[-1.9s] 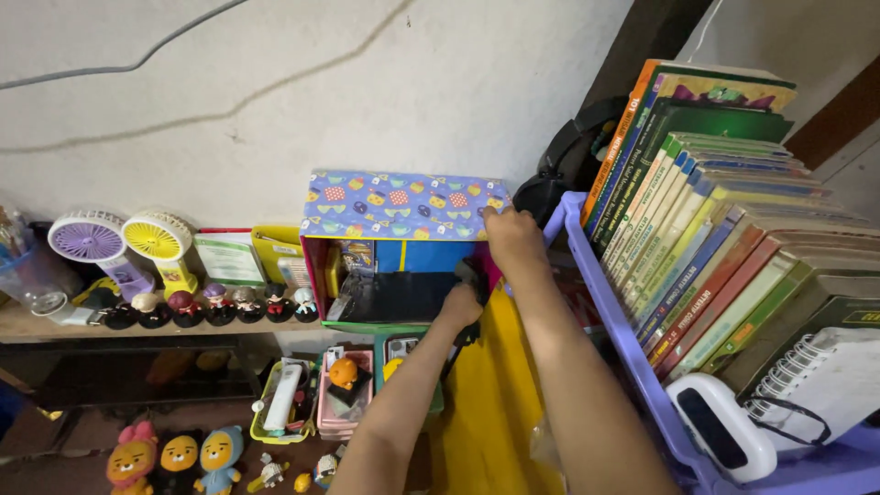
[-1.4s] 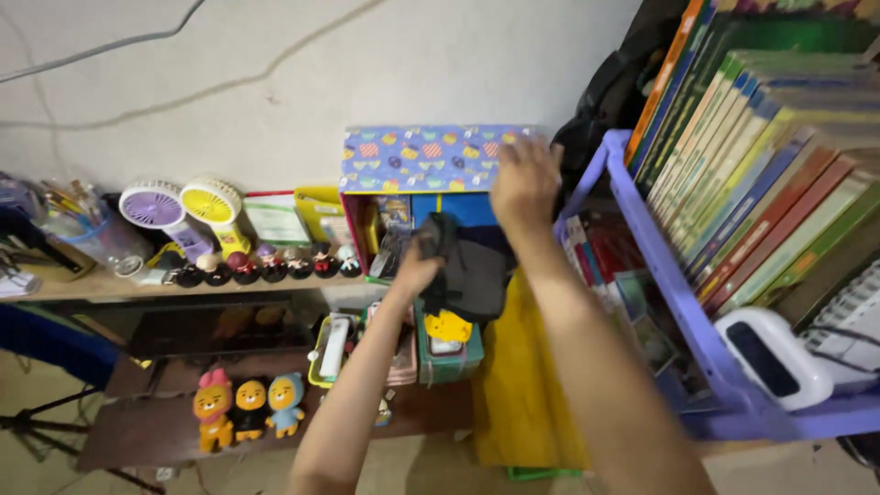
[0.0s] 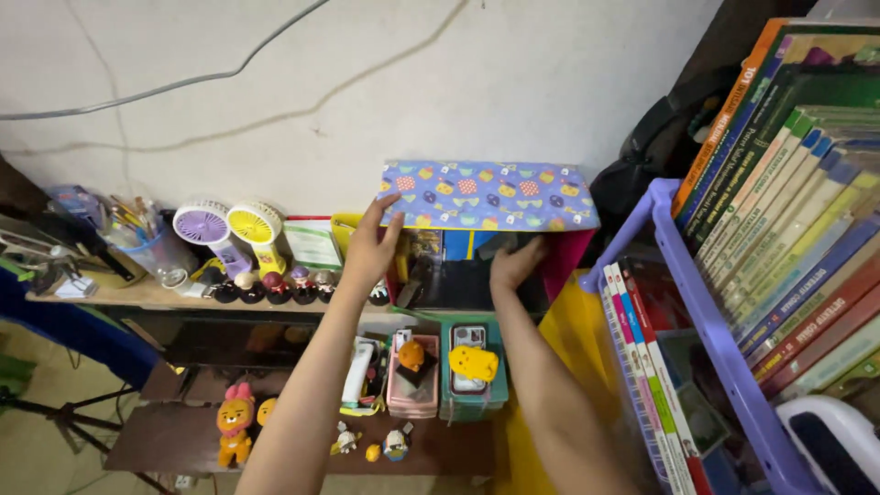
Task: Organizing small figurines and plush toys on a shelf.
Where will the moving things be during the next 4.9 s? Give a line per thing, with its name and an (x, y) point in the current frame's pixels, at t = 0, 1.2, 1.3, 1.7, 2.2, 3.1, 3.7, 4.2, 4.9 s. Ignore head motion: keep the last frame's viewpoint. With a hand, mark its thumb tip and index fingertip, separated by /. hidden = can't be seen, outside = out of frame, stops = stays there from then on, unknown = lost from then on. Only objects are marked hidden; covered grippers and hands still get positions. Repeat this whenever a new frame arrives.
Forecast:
dark gray cloth: (506, 247) (486, 262) (484, 263) (455, 239) (467, 249) (485, 274) (520, 274) (442, 294) (424, 291)
right hand: (507, 244)/(544, 233) (488, 259)/(490, 246) (484, 263)/(487, 247) (461, 251)/(461, 219) (469, 251)/(474, 227) (483, 294)/(485, 279) (510, 280)/(513, 274) (467, 301)/(451, 291) (442, 301)/(422, 292)

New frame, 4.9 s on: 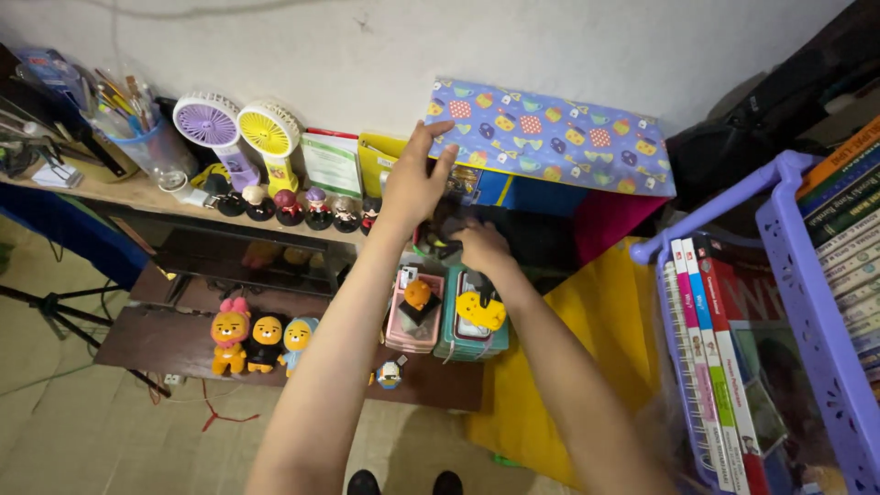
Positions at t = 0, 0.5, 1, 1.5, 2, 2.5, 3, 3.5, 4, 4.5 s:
dark gray cloth: (451, 237) (451, 236) (477, 235) (543, 260) (470, 236) (477, 238) (543, 260) (556, 220) (534, 238) (416, 364)
left hand: (454, 148)/(448, 122) (413, 185)/(397, 159) (437, 273)/(439, 237) (435, 273)/(437, 238) (433, 280)/(437, 240) (438, 283)/(437, 246) (440, 262)/(441, 243) (434, 262)/(434, 245) (434, 267)/(438, 248) (398, 373)/(400, 361)
right hand: (469, 250)/(448, 237) (473, 243)/(450, 229) (503, 253)/(484, 234) (536, 248)/(546, 244) (491, 250)/(488, 243) (501, 264)/(486, 248) (549, 250)/(555, 243) (536, 221)/(553, 217) (527, 238)/(532, 221) (424, 365)/(420, 341)

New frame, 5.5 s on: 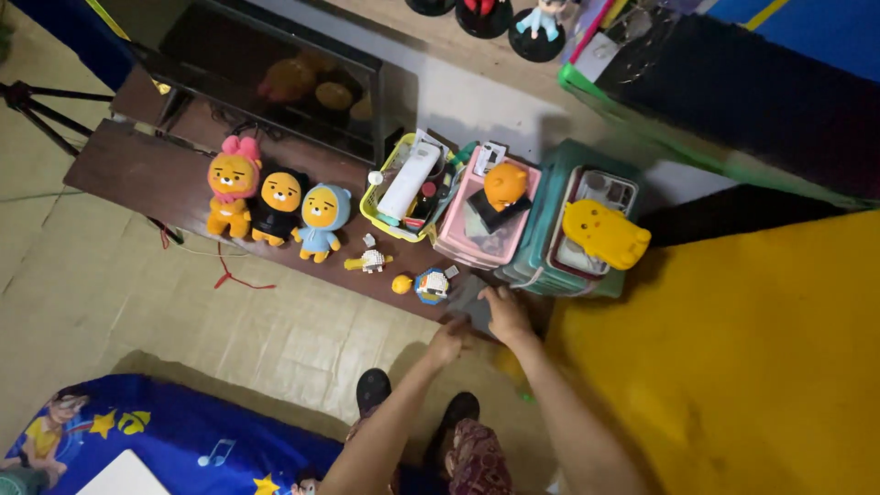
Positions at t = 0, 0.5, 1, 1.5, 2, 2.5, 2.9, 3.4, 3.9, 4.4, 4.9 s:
orange lion figurine on black base: (503, 191) (503, 191) (480, 197) (490, 205) (482, 241) (608, 209) outside outside outside outside outside
left hand: (473, 331)/(475, 316) (452, 247)/(449, 248) (455, 233)/(451, 213) (458, 233)/(445, 211) (458, 248)/(453, 244) (551, 241)/(557, 205) outside outside outside outside outside
right hand: (496, 316)/(482, 296) (474, 284)/(473, 270) (461, 227)/(508, 182) (462, 233)/(503, 192) (454, 281)/(508, 232) (544, 295)/(651, 233) outside outside outside outside outside

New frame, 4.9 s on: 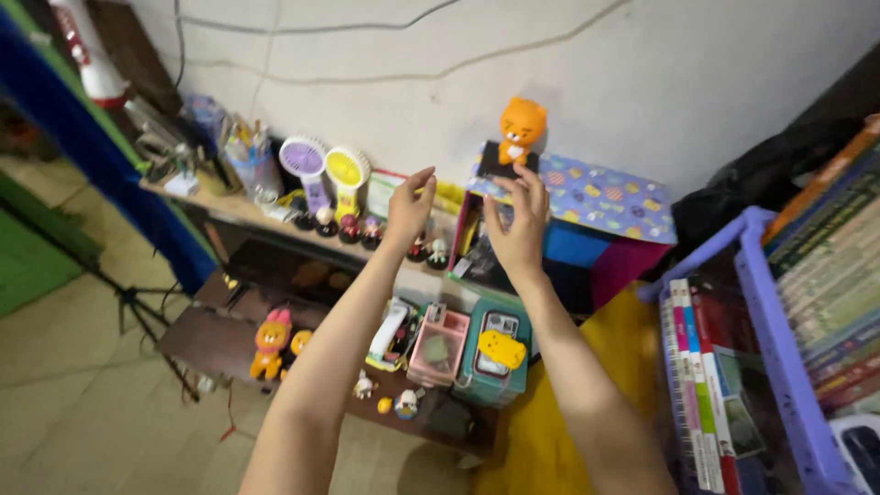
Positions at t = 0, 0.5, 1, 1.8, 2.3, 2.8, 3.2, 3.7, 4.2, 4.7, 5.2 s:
astronaut figurine with yellow moon: (364, 388) (364, 388) (364, 388) (339, 402) (321, 400) (356, 358) (420, 317) (542, 222) (594, 160) (579, 161) (583, 162)
left hand: (434, 180)/(432, 169) (275, 275)/(281, 269) (252, 353)/(258, 349) (283, 407)/(288, 400) (308, 428)/(300, 404) (350, 371)/(347, 346) (414, 336)/(413, 307) (514, 251)/(504, 211) (527, 223)/(526, 180) (519, 231)/(518, 180) (519, 233)/(519, 182)
right hand: (486, 199)/(503, 177) (363, 280)/(362, 278) (322, 365)/(320, 358) (347, 407)/(341, 387) (321, 406)/(326, 391) (361, 354)/(358, 356) (431, 320)/(425, 304) (553, 228)/(546, 213) (599, 157)/(607, 147) (581, 181)/(614, 143) (586, 182)/(607, 153)

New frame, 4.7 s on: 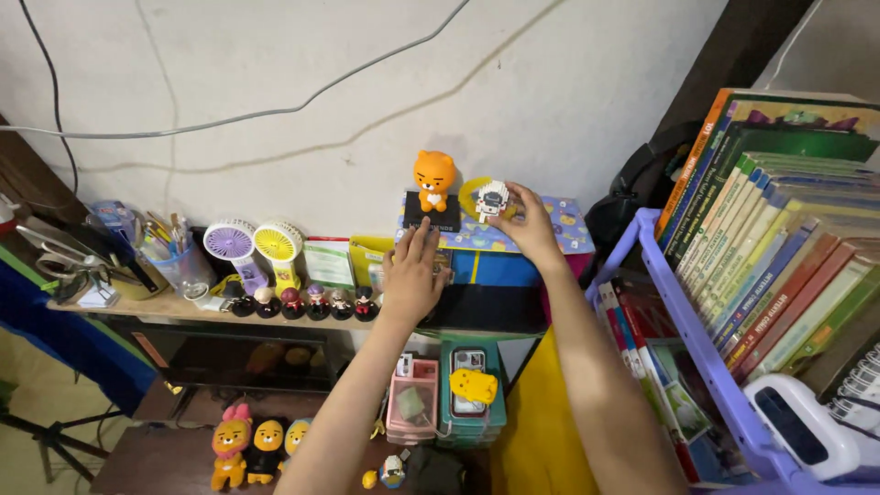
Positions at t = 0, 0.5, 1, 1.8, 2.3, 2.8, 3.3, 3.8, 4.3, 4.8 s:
astronaut figurine on blue globe: (392, 472) (392, 472) (392, 472) (392, 472) (372, 494) outside (365, 477) (406, 396) (442, 361) (489, 326)
left hand: (447, 274)/(435, 230) (448, 275)/(436, 231) (447, 274)/(435, 230) (302, 417)/(275, 384) outside/(281, 489) outside (363, 490)/(353, 465) (403, 423)/(394, 399) (443, 387)/(447, 376) (490, 352)/(484, 323)
right hand: (491, 218)/(508, 181) (496, 218)/(506, 190) (493, 213)/(523, 175) (360, 393)/(357, 388) (362, 494)/(356, 469) (365, 491)/(363, 466) (354, 467)/(358, 446) (400, 391)/(401, 373) (480, 351)/(464, 339) (494, 349)/(492, 314)

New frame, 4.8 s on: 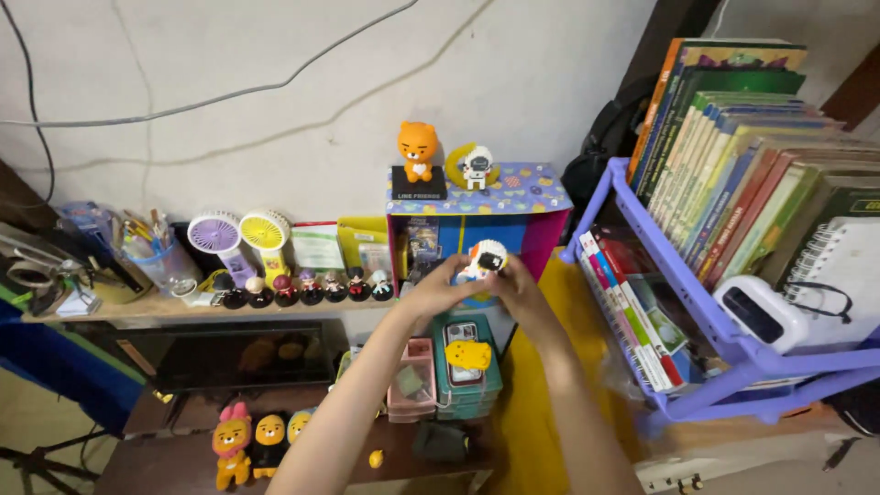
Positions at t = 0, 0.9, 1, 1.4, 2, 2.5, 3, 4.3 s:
astronaut figurine on blue globe: (483, 268) (535, 151) (534, 153) (530, 145) (534, 153) (533, 151) (532, 147) hidden
small yellow figurine: (375, 458) (375, 458) (375, 458) (375, 458) (375, 458) (375, 458) (375, 458) (365, 485)
left hand: (488, 282)/(478, 264) (529, 177)/(509, 152) (523, 187)/(507, 161) (506, 195)/(517, 174) (510, 207)/(518, 178) (508, 209)/(517, 180) (452, 219)/(458, 191) (312, 462)/(303, 444)
right hand: (491, 276)/(485, 254) (532, 148)/(542, 131) (530, 147)/(538, 131) (520, 147)/(533, 119) (522, 174)/(550, 137) (522, 171)/(548, 143) (498, 195)/(505, 182) (365, 484)/(353, 467)

